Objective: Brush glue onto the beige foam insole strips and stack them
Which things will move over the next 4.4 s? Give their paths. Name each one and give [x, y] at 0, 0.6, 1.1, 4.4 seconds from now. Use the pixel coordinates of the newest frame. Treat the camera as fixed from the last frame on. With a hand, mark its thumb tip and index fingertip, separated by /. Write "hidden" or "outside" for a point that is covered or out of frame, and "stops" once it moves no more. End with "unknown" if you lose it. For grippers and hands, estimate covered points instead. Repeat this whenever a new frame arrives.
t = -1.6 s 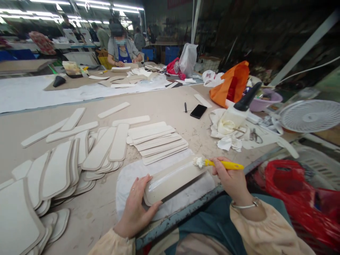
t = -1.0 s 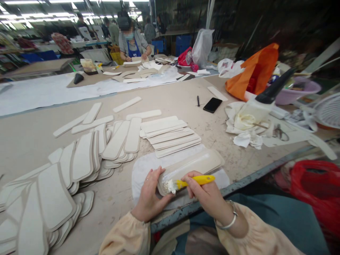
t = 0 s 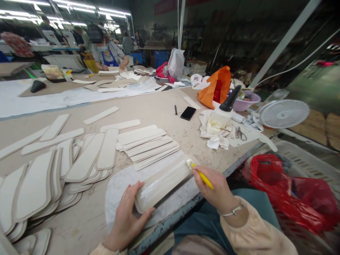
yellow glue brush: [201, 175] [190, 182] [191, 179] [228, 164]
off-white foam strip: [137, 132] [137, 132] [137, 132] [145, 130]
left hand: [151, 205]/[140, 183] [152, 208]/[140, 183] [151, 207]/[140, 183] [125, 138]/[128, 143]
right hand: [196, 175]/[194, 171] [183, 181]/[181, 187] [185, 176]/[184, 183] [222, 162]/[220, 157]

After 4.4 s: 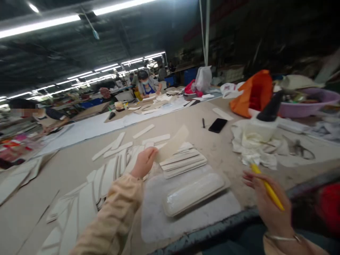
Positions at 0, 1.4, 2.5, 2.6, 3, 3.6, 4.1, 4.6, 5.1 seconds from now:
yellow glue brush: [267, 186] [226, 178] [229, 176] [229, 177] [229, 177] [212, 188] [223, 189] [231, 181] [242, 173]
off-white foam strip: [173, 145] [194, 191] [191, 192] [190, 194] [190, 194] [190, 193] [191, 192] [193, 189] [195, 186]
left hand: [159, 150]/[160, 154] [161, 210]/[166, 204] [164, 210]/[171, 204] [164, 210]/[171, 204] [165, 209]/[171, 204] [178, 207]/[174, 187] [175, 207]/[176, 189] [175, 207]/[176, 189] [177, 196]/[175, 180]
right hand: [256, 183]/[255, 177] [213, 180]/[223, 178] [218, 177]/[223, 174] [218, 177]/[223, 175] [218, 177]/[223, 174] [204, 193]/[206, 189] [213, 194]/[216, 189] [222, 181]/[225, 179] [224, 176]/[237, 173]

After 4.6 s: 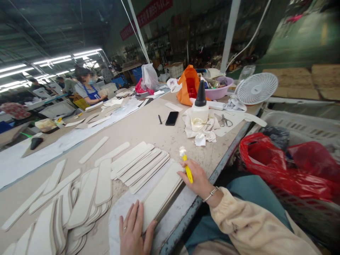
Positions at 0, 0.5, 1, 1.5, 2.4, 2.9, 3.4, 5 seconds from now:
yellow glue brush: [188, 168] [189, 160] [205, 138] [209, 142] [207, 143] [206, 143] [206, 144] [204, 148]
beige insole backing panel: [163, 195] [161, 193] [198, 187] [207, 179] [205, 177] [204, 177] [203, 179] [199, 191]
off-white foam strip: [161, 192] [158, 192] [202, 186] [212, 177] [209, 176] [207, 176] [205, 178] [199, 191]
left hand: [148, 221]/[142, 204] [143, 212]/[138, 195] [191, 196]/[192, 193] [207, 195]/[204, 188] [200, 196]/[205, 192] [211, 206]/[205, 194] [207, 207]/[201, 194] [196, 210]/[199, 204]
right hand: [181, 172]/[183, 169] [177, 169]/[187, 161] [193, 143]/[200, 138] [199, 144]/[206, 141] [199, 145]/[205, 142] [198, 145]/[204, 142] [197, 145]/[204, 142] [193, 149]/[201, 146]

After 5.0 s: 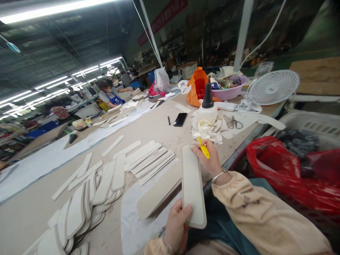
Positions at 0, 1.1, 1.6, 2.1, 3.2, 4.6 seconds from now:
yellow glue brush: [203, 148] hidden hidden [191, 158] [156, 196] [212, 118]
beige insole backing panel: [194, 186] [117, 216] [93, 212] [76, 209] stops
off-white foam strip: [193, 186] [117, 215] [92, 211] [76, 209] stops
left hand: [191, 203]/[196, 199] [110, 216]/[117, 214] unknown

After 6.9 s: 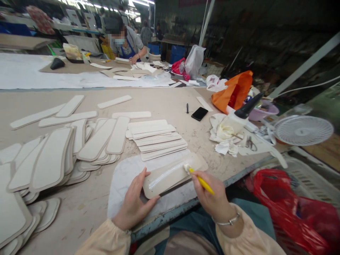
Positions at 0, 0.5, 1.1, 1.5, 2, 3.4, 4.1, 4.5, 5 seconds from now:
yellow glue brush: [200, 179] [210, 173] [195, 171] [182, 184] [188, 179] [185, 194] [215, 170] [197, 184] [191, 193]
right hand: [194, 180]/[191, 175] [204, 172]/[201, 175] [189, 169]/[186, 172] [178, 181]/[175, 184] [185, 176]/[182, 184] [182, 195]/[178, 189] [211, 168]/[205, 169] [194, 184]/[189, 180] [192, 190]/[186, 193]

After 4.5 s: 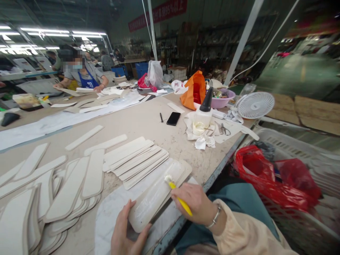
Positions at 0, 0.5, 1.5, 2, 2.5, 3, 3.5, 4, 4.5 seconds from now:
yellow glue brush: [178, 196] [173, 210] [216, 169] [212, 167] [211, 167] [205, 162] [193, 169] [188, 170] [188, 167]
off-white foam strip: [125, 147] [125, 147] [125, 147] [127, 147] [125, 148] [161, 175] [164, 187] [162, 190] [161, 192]
left hand: [145, 223]/[129, 202] [146, 224]/[131, 202] [122, 202]/[119, 191] [119, 158]/[117, 155] [113, 153]/[110, 150] [132, 190]/[135, 195] [119, 204]/[129, 200] [125, 232]/[129, 221] [133, 233]/[140, 223]
right hand: [176, 197]/[170, 195] [172, 206]/[168, 212] [211, 166]/[207, 164] [208, 167]/[204, 163] [206, 168]/[202, 163] [202, 166]/[199, 162] [181, 171]/[190, 167] [177, 173]/[186, 169] [178, 170]/[185, 166]

